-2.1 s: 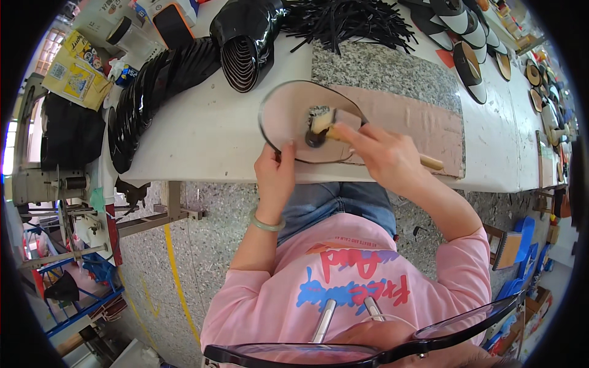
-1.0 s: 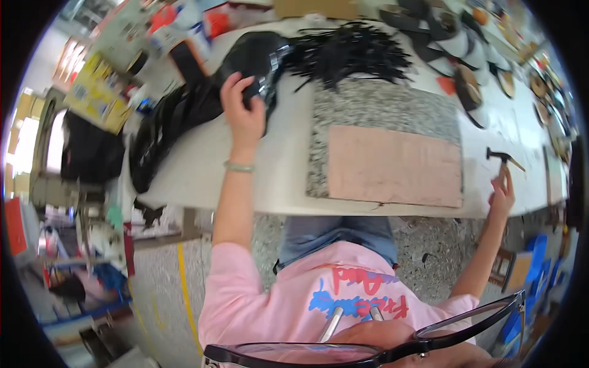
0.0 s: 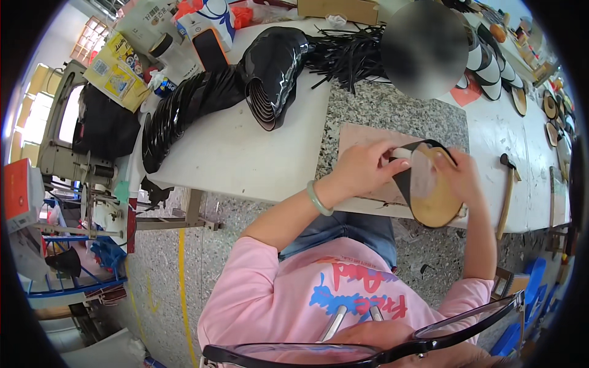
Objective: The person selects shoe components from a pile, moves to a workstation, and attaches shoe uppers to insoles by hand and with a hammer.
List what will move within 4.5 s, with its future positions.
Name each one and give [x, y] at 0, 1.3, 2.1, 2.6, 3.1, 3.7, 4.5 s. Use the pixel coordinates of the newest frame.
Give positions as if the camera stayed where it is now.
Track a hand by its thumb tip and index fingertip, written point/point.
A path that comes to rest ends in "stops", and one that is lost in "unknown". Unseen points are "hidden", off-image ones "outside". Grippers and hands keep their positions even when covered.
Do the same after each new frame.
black and white shoe upper with beige lining: [430, 182] [405, 175] [402, 151] [412, 130] [395, 149] [426, 175] [404, 147]
left hand: [400, 166]/[395, 145] [375, 149]/[372, 148] [388, 117]/[393, 118] [394, 139]/[403, 132] [353, 114]/[382, 117] [411, 194]/[415, 167] [385, 169]/[378, 160]
right hand: [444, 154]/[444, 146] [382, 158]/[381, 145] [422, 171]/[417, 148] [442, 145]/[430, 128] [410, 158]/[415, 151] [433, 192]/[442, 173] [400, 175]/[410, 168]

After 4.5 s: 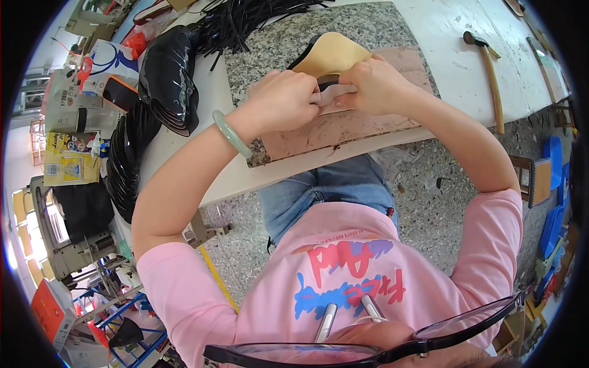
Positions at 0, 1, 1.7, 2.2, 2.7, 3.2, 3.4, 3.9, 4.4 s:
black and white shoe upper with beige lining: [329, 74] [324, 85] [320, 40] [312, 49] [295, 56] [285, 56] [281, 59] [256, 75] [262, 87]
left hand: [317, 109]/[306, 103] [313, 100]/[316, 91] [310, 93]/[307, 86] [316, 93]/[305, 89] [300, 94]/[290, 91] [287, 94]/[277, 91] [277, 97]/[273, 94] [276, 104]/[268, 102] [257, 105]/[246, 108]
right hand: [341, 106]/[351, 92] [354, 109]/[353, 98] [361, 106]/[358, 102] [354, 104]/[351, 101] [340, 106]/[340, 104] [323, 104]/[310, 100] [322, 103]/[308, 100] [304, 110]/[305, 110] [293, 109]/[293, 109]

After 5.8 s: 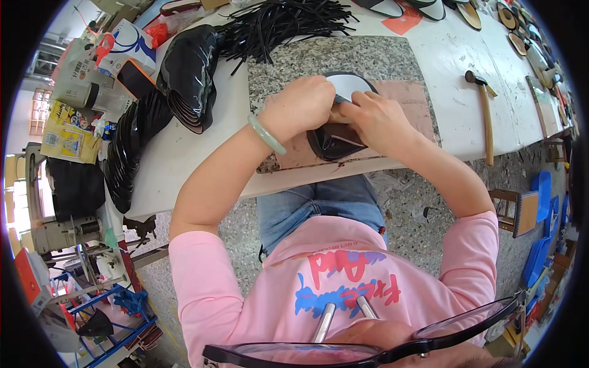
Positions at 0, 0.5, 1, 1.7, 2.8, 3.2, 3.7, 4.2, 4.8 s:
black and white shoe upper with beige lining: [341, 118] [342, 122] [349, 125] [348, 129] [347, 127] [344, 145] [344, 131] stops
left hand: [326, 113]/[317, 109] [313, 123]/[309, 100] [342, 115]/[345, 93] [352, 117]/[336, 109] [338, 106]/[320, 97] [341, 125]/[341, 113] [335, 126]/[329, 116] [340, 121]/[323, 110] [329, 122]/[321, 110]
right hand: [357, 125]/[352, 117] [371, 129]/[377, 119] [370, 133]/[376, 119] [370, 124]/[380, 122] [367, 125]/[357, 107] [361, 120]/[361, 80] [361, 123]/[371, 116] [363, 118]/[369, 109] [365, 143]/[355, 125]

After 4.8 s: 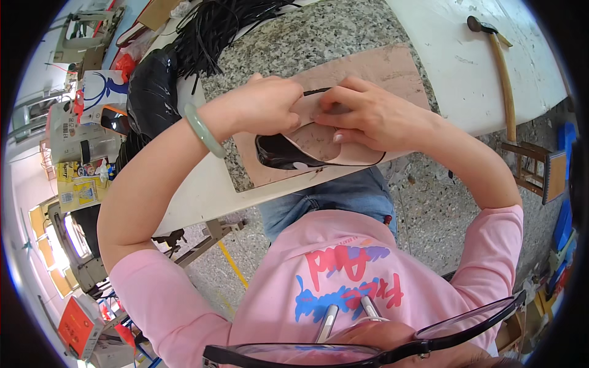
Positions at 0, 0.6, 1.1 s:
black and white shoe upper with beige lining: [318, 133] [323, 146] [313, 142]
left hand: [296, 122]/[286, 109] [278, 129]/[283, 109] [270, 133]/[264, 105]
right hand: [341, 139]/[326, 120] [319, 148]/[310, 134] [318, 158]/[297, 138]

